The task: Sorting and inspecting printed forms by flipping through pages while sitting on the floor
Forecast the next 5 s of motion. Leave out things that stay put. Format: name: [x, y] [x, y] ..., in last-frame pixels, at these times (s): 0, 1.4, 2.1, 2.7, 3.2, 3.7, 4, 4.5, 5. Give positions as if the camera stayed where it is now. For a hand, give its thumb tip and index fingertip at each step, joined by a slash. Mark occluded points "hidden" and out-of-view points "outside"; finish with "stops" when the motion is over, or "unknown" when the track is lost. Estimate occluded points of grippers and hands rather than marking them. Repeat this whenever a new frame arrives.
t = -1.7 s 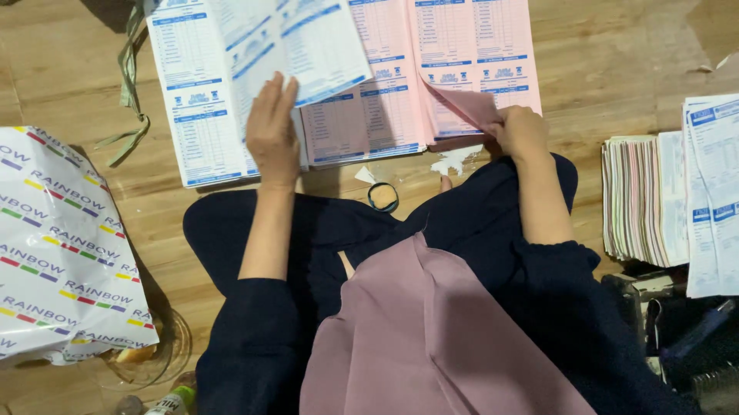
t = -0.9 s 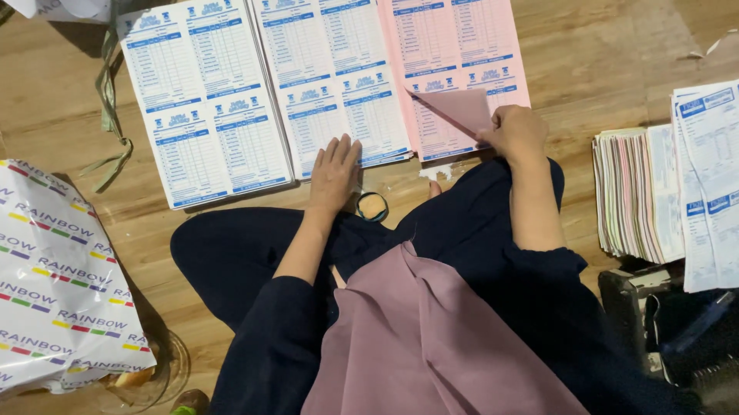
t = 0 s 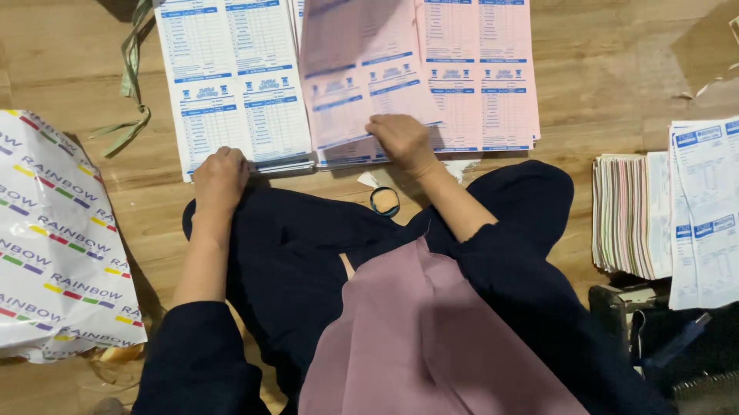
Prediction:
pink printed form sheet: [365, 67] [392, 66] [392, 66] [392, 66] hidden hidden hidden hidden hidden
white printed form sheet: [236, 78] [233, 77] [237, 73] [306, 41] [370, 69] [331, 47] hidden hidden hidden
pink printed form sheet: [479, 63] [479, 63] [488, 60] [482, 62] [486, 62] [388, 75] [359, 73] [366, 70] [366, 70]
left hand: [241, 168]/[238, 168] [248, 164]/[237, 164] [231, 152]/[217, 157] [311, 106]/[324, 90] [377, 150]/[391, 137] [308, 164]/[309, 119] [249, 176]/[247, 145] [244, 166]/[242, 166] [246, 160]/[245, 154]
right hand: [374, 129]/[369, 128] [403, 152]/[410, 111] [488, 133]/[493, 133] [482, 126]/[489, 124] [497, 108]/[509, 111] [377, 122]/[366, 116] [375, 146]/[354, 129] [361, 166]/[357, 122] [476, 137]/[481, 127]

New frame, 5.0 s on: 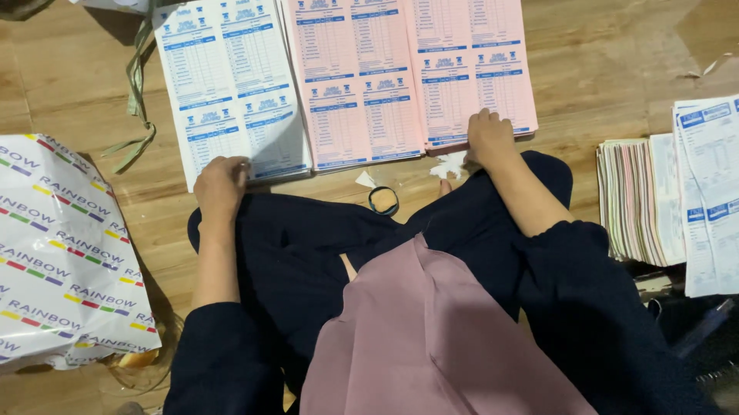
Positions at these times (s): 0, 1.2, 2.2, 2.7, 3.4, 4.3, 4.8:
white printed form sheet: [234, 95] [358, 76] [329, 82] hidden hidden hidden hidden
pink printed form sheet: [471, 51] [475, 60] [426, 58] [349, 81] [350, 79] hidden hidden
white printed form sheet: hidden [231, 93] [231, 93] [231, 93] [229, 96] [352, 79] [344, 79]
pink printed form sheet: hidden hidden [459, 57] [459, 57] [459, 57] [469, 57] [426, 55]
left hand: [246, 170]/[244, 164] [374, 145]/[385, 128] [239, 184]/[238, 158] [236, 178]/[235, 177] [229, 160]/[232, 152] [366, 150]/[370, 134] [382, 167]/[380, 145]
right hand: [471, 134]/[476, 124] [481, 127]/[486, 124] [390, 107]/[384, 111] [349, 153]/[341, 145] [416, 154]/[425, 95] [470, 117]/[479, 114] [405, 100]/[396, 95]

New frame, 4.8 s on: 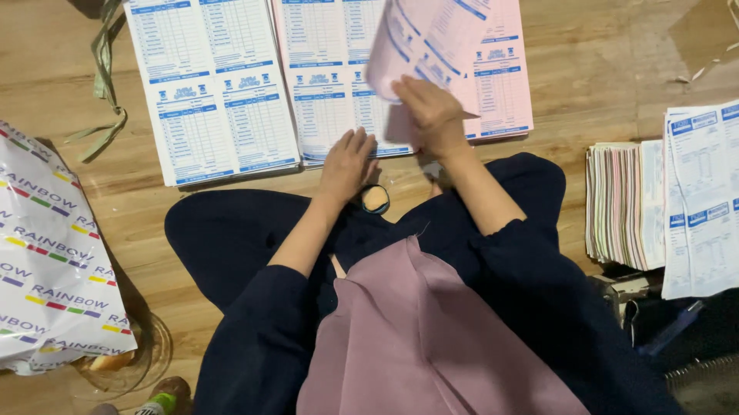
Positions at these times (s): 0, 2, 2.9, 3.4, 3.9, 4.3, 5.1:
pink printed form sheet: [430, 48] [337, 51] [349, 64] stops
left hand: [376, 163]/[375, 140] [352, 163]/[341, 100] [308, 173]/[312, 129] [228, 175]/[226, 139] [225, 166]/[221, 164] [224, 169]/[220, 162] [216, 142]/[201, 147]
right hand: [405, 95]/[396, 90] [341, 14]/outside [402, 163]/[378, 112] [439, 125]/[464, 88] [381, 193]/[368, 184] [384, 209]/[368, 193] [432, 114]/[448, 113]

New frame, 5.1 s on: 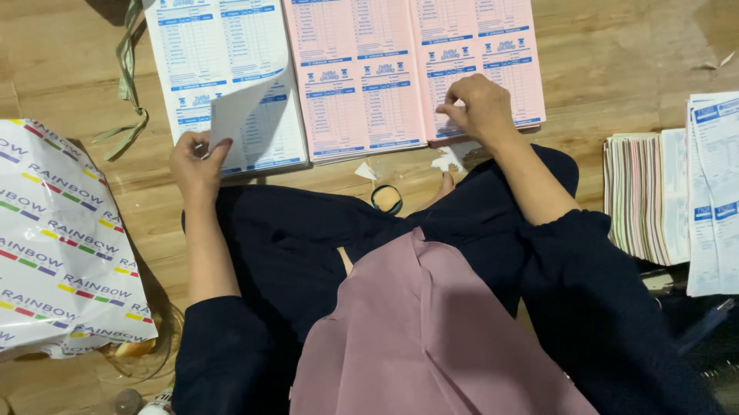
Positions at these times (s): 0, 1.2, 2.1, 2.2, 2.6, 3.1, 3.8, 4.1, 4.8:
white printed form sheet: [231, 78] [364, 56] [289, 64] [289, 64] hidden hidden hidden hidden hidden
pink printed form sheet: [478, 41] [478, 46] [413, 36] [377, 50] [348, 63] [350, 65] [350, 65] hidden hidden
white printed form sheet: hidden [230, 77] [223, 76] [223, 77] [215, 84] [221, 84] [284, 34] [349, 59] [347, 53]
pink printed form sheet: hidden hidden [469, 39] [469, 39] [469, 39] [469, 39] [469, 39] [482, 35] [484, 25]
left hand: [227, 140]/[213, 146] [378, 141]/[389, 124] [245, 163]/[249, 162] [245, 164]/[245, 166] [248, 166]/[246, 164] [248, 161]/[246, 160] [313, 106]/[326, 83] [378, 129]/[388, 111] [398, 157]/[400, 116]
right hand: [437, 109]/[453, 107] [475, 127]/[474, 126] [383, 106]/[378, 104] [350, 125]/[347, 121] [342, 142]/[335, 136] [371, 139]/[365, 102] [471, 127]/[473, 112] [475, 118]/[481, 118] [478, 121]/[483, 114]

